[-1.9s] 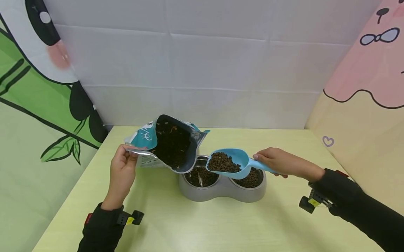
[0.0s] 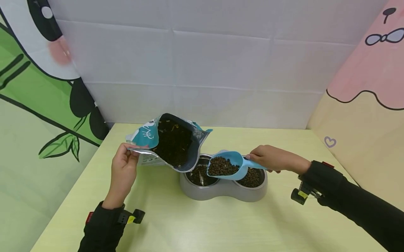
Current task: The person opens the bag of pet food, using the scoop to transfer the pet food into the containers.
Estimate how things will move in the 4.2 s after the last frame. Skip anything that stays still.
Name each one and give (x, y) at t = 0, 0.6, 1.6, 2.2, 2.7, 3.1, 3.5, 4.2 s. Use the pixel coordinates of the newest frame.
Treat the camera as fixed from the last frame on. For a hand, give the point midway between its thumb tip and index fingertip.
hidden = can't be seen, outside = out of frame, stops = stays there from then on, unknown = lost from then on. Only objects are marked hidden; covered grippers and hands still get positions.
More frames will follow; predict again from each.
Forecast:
teal and white pet food bag: (167, 143) (167, 143) (168, 144) (167, 143) (167, 144) (170, 140) (171, 140) (175, 136)
blue plastic scoop: (233, 165) (232, 165) (231, 163) (230, 161) (229, 161) (232, 154) (232, 154) (234, 145)
left hand: (133, 149) (133, 149) (133, 149) (133, 149) (133, 150) (137, 146) (137, 146) (142, 143)
right hand: (243, 162) (240, 161) (238, 158) (238, 156) (236, 155) (240, 150) (240, 150) (244, 141)

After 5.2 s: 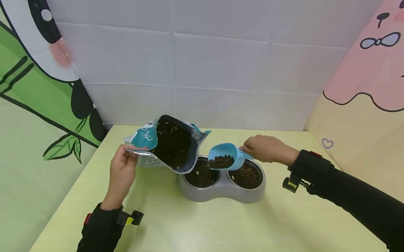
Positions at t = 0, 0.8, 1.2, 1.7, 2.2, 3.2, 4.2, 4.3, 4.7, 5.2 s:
blue plastic scoop: (230, 156) (224, 153) (222, 154) (226, 156) (227, 155) (225, 156) (251, 157) (252, 158) (253, 159) (260, 157)
right hand: (241, 153) (237, 151) (236, 151) (238, 153) (238, 152) (238, 153) (264, 157) (265, 157) (265, 158) (271, 158)

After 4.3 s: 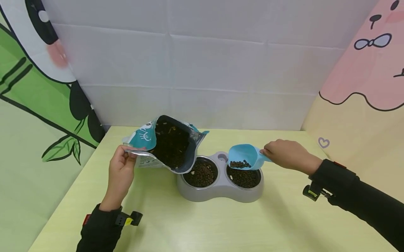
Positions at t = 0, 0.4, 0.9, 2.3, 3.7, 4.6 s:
teal and white pet food bag: (164, 145) (164, 145) (165, 145) (164, 145) (161, 135) (158, 127)
blue plastic scoop: (249, 157) (250, 158) (257, 156) (271, 149) (281, 148) (281, 148)
left hand: (131, 151) (132, 151) (132, 151) (132, 150) (125, 131) (121, 113)
right hand: (262, 156) (262, 157) (267, 156) (282, 154) (292, 160) (292, 163)

